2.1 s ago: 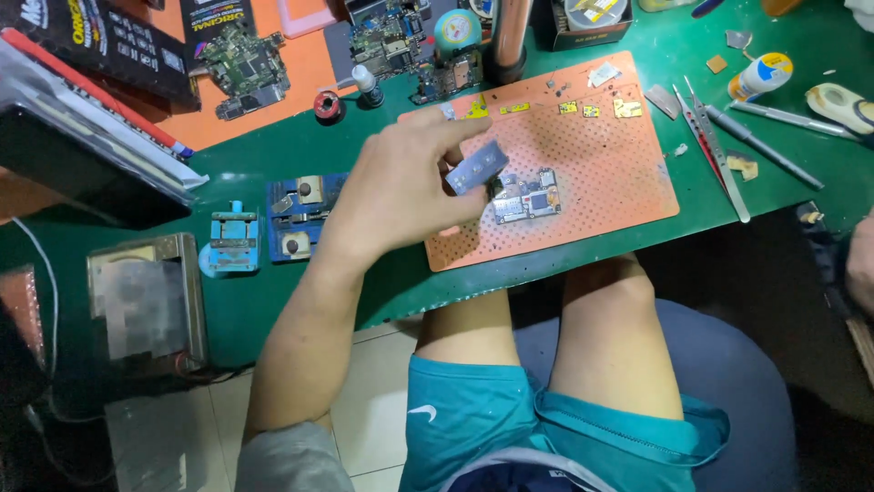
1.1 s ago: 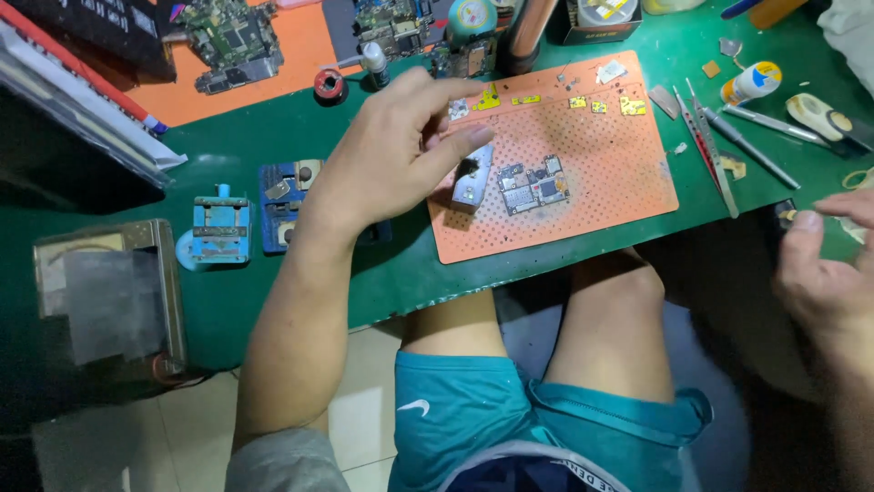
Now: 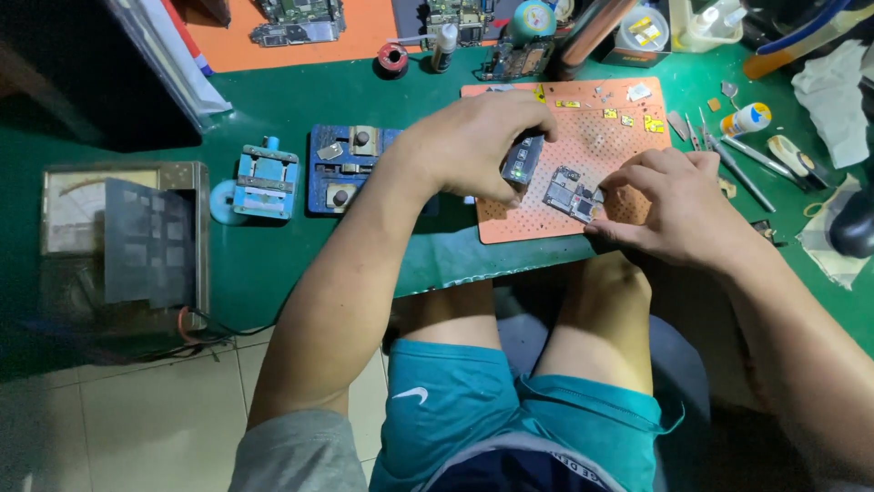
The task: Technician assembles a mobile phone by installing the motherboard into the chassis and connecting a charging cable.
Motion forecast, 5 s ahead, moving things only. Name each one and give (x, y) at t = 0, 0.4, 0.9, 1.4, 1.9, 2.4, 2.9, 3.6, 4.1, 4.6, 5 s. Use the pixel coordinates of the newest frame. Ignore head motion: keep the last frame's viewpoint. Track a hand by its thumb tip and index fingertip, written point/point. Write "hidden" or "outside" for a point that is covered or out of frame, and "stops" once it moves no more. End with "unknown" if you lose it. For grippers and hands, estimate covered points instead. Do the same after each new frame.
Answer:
small black device with silver top and green LEDs: (520, 159) (532, 165) (530, 159) (538, 161) (540, 164) (545, 167) (553, 164) stops
small phone motherboard: (575, 194) (625, 185) (551, 168) (553, 169) (553, 173) (557, 176) (556, 173) (556, 170) stops
left hand: (510, 196)/(548, 141) (520, 200)/(559, 141) (536, 200)/(568, 123) (549, 203)/(574, 136) (548, 207)/(579, 137) (564, 201)/(596, 131) (584, 190)/(597, 134) (585, 192)/(600, 121) (576, 186)/(613, 117) (578, 184)/(616, 109) (579, 187)/(616, 107)
right hand: (594, 232)/(606, 193) (630, 212)/(651, 162) (544, 193)/(555, 139) (554, 200)/(566, 140) (558, 202)/(564, 147) (585, 221)/(601, 163) (609, 216)/(614, 175) (613, 213)/(618, 179) (605, 217)/(613, 181) stops

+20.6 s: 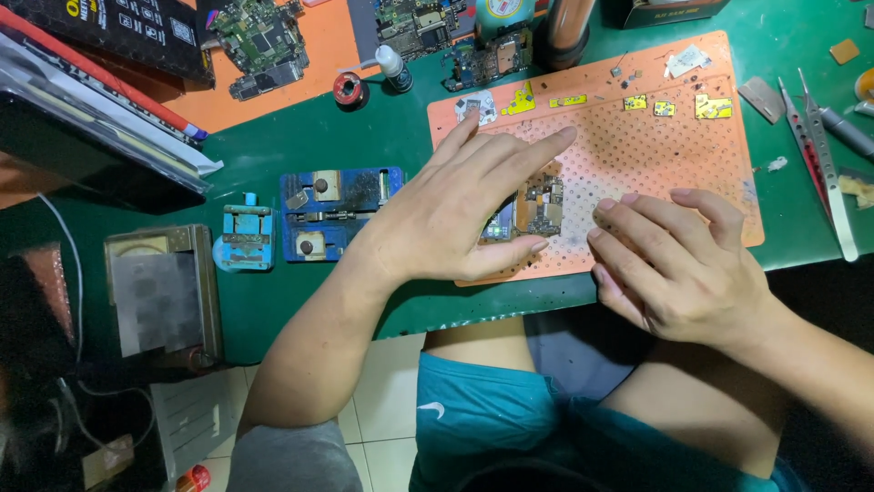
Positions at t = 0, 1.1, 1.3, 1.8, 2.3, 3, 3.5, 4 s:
small phone motherboard: (539, 205) (540, 205) (540, 205) (540, 204) (539, 205) (544, 207) (542, 215) (555, 230)
left hand: (540, 243)/(569, 138) (542, 240)/(566, 139) (542, 240)/(567, 139) (540, 240)/(569, 138) (540, 240)/(568, 139) (540, 241)/(573, 144) (554, 256)/(576, 148) (539, 266)/(552, 186)
right hand: (593, 268)/(595, 238) (594, 269)/(595, 236) (594, 269)/(595, 236) (593, 270)/(594, 236) (593, 270)/(594, 236) (592, 269)/(594, 236) (545, 242)/(559, 215) (585, 232)/(566, 202)

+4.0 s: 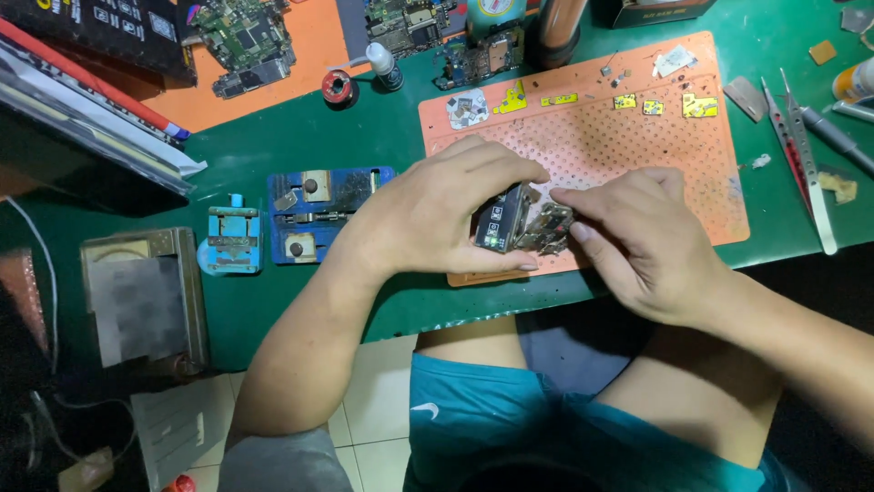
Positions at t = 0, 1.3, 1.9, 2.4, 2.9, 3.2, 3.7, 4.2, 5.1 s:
left hand: (533, 263)/(544, 182) (540, 270)/(540, 188) (547, 274)/(558, 186) (545, 262)/(561, 169) (543, 261)/(565, 159) (543, 263)/(565, 154) (544, 264)/(566, 152) (541, 264)/(563, 148) (543, 257)/(560, 145)
right hand: (577, 228)/(557, 198) (547, 257)/(553, 207) (545, 257)/(554, 206) (541, 257)/(555, 200) (542, 251)/(536, 206) (537, 256)/(534, 211) (549, 251)/(555, 209) (543, 246)/(561, 192) (549, 244)/(564, 192)

